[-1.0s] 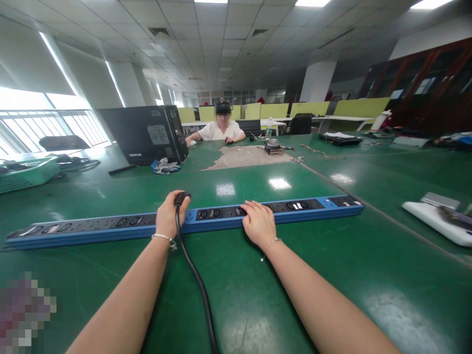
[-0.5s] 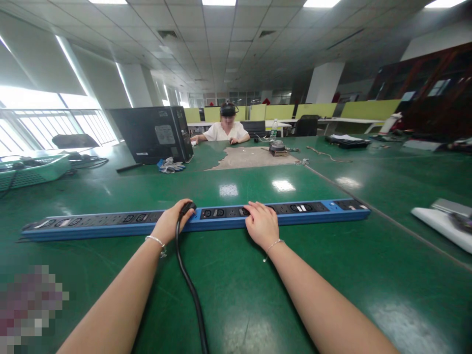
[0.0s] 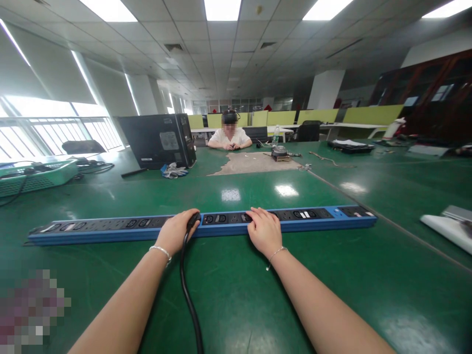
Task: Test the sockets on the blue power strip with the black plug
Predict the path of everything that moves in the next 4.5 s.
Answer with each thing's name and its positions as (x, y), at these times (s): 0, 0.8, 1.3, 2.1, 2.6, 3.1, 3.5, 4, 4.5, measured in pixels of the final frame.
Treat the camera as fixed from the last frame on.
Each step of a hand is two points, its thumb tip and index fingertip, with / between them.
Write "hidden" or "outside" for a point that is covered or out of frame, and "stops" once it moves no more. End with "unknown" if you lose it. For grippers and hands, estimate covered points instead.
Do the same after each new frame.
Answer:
black plug with cord: (193, 220) (194, 221) (135, 217) (152, 223) (152, 222) (141, 210) (190, 217) (193, 220) (193, 221)
left hand: (199, 223)/(200, 214) (201, 223)/(200, 216) (144, 214)/(143, 210) (159, 223)/(160, 215) (158, 224)/(158, 215) (150, 211)/(146, 203) (194, 220)/(196, 210) (196, 222)/(198, 214) (197, 224)/(199, 215)

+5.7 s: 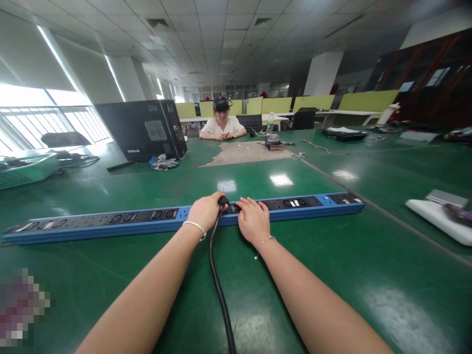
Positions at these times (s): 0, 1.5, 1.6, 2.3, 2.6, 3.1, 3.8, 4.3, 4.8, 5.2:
black plug with cord: (223, 203) (225, 212) (224, 211) (252, 190) (287, 199) (284, 203) (282, 204) (325, 197) stops
left hand: (226, 205)/(225, 197) (217, 218)/(214, 201) (217, 217)/(215, 203) (226, 220)/(215, 204) stops
right hand: (243, 211)/(235, 205) (220, 215)/(220, 201) (219, 211)/(219, 202) (244, 187)/(241, 184) (282, 195)/(278, 194) (274, 201)/(275, 194) (273, 201)/(273, 196) (320, 189)/(316, 190) (313, 197)/(312, 193) (325, 189)/(320, 187)

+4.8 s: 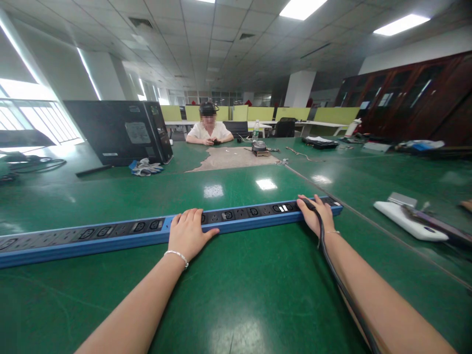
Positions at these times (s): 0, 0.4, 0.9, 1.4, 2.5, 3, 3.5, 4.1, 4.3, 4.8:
black plug with cord: (307, 204) (310, 203) (319, 199) (317, 204) (308, 202) (308, 205) (292, 205) (271, 206) stops
right hand: (298, 201)/(297, 197) (309, 193)/(304, 191) (317, 195)/(311, 193) (309, 200)/(309, 195) (303, 196)/(301, 196) (299, 202)/(298, 198) unknown

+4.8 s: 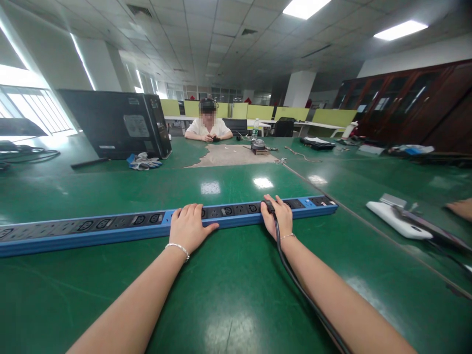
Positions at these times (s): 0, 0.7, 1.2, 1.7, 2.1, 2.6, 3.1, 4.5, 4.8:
black plug with cord: (269, 206) (261, 204) (223, 204) (214, 207) (216, 209) (217, 213) (216, 213) (163, 211) (168, 216)
left hand: (216, 223)/(203, 206) (216, 224)/(203, 206) (215, 223)/(204, 206) (207, 218)/(205, 207) (207, 217)/(205, 204) (210, 219)/(222, 206) (217, 213)/(222, 205) (170, 212)/(172, 202) (174, 217)/(178, 208)
right hand: (263, 204)/(264, 198) (257, 201)/(256, 194) (215, 200)/(215, 203) (210, 204)/(214, 205) (211, 208)/(215, 202) (219, 222)/(217, 205) (222, 224)/(218, 207) stops

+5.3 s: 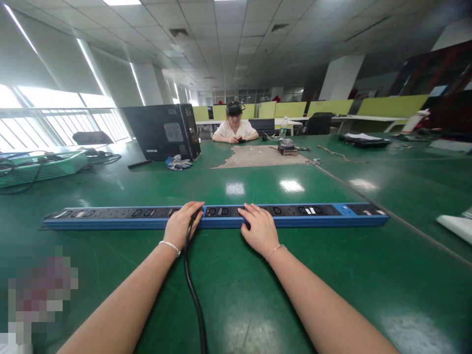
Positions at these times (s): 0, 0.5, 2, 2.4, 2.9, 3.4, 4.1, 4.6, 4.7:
black plug with cord: (196, 213) (146, 203) (154, 211) (190, 204) (197, 214) (196, 214) (235, 205) (238, 209) (238, 209)
left hand: (202, 214)/(205, 205) (155, 200)/(154, 192) (157, 207)/(158, 200) (193, 206)/(196, 197) (198, 214)/(205, 206) (199, 214)/(204, 208) (236, 208)/(239, 198) stops
right hand: (245, 223)/(238, 211) (245, 223)/(238, 211) (244, 223)/(239, 211) (245, 223)/(238, 210) (245, 224)/(239, 211) (248, 225)/(251, 207) stops

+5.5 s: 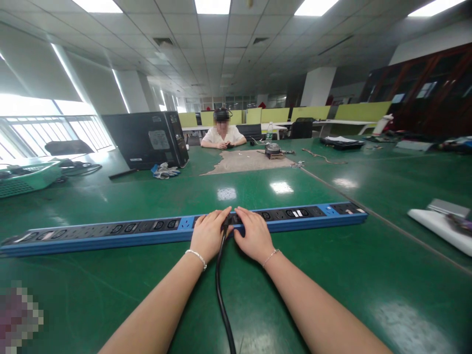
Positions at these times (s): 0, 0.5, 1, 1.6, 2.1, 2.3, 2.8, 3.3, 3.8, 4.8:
black plug with cord: (226, 222) (224, 219) (228, 218) (228, 218) (228, 218) (243, 204) (285, 209) (284, 212) (284, 214) (324, 209)
left hand: (229, 226)/(231, 209) (219, 222)/(221, 211) (221, 220)/(221, 213) (222, 219)/(221, 213) (222, 222)/(221, 213) (230, 228)/(221, 213) (234, 231)/(221, 213) stops
right hand: (237, 229)/(234, 210) (223, 218)/(223, 216) (224, 216)/(227, 208) (224, 216)/(227, 207) (224, 214)/(226, 210) (239, 201)/(236, 199) (281, 204)/(278, 204) (278, 210)/(276, 205) (279, 208)/(277, 204) (317, 206)/(314, 201)

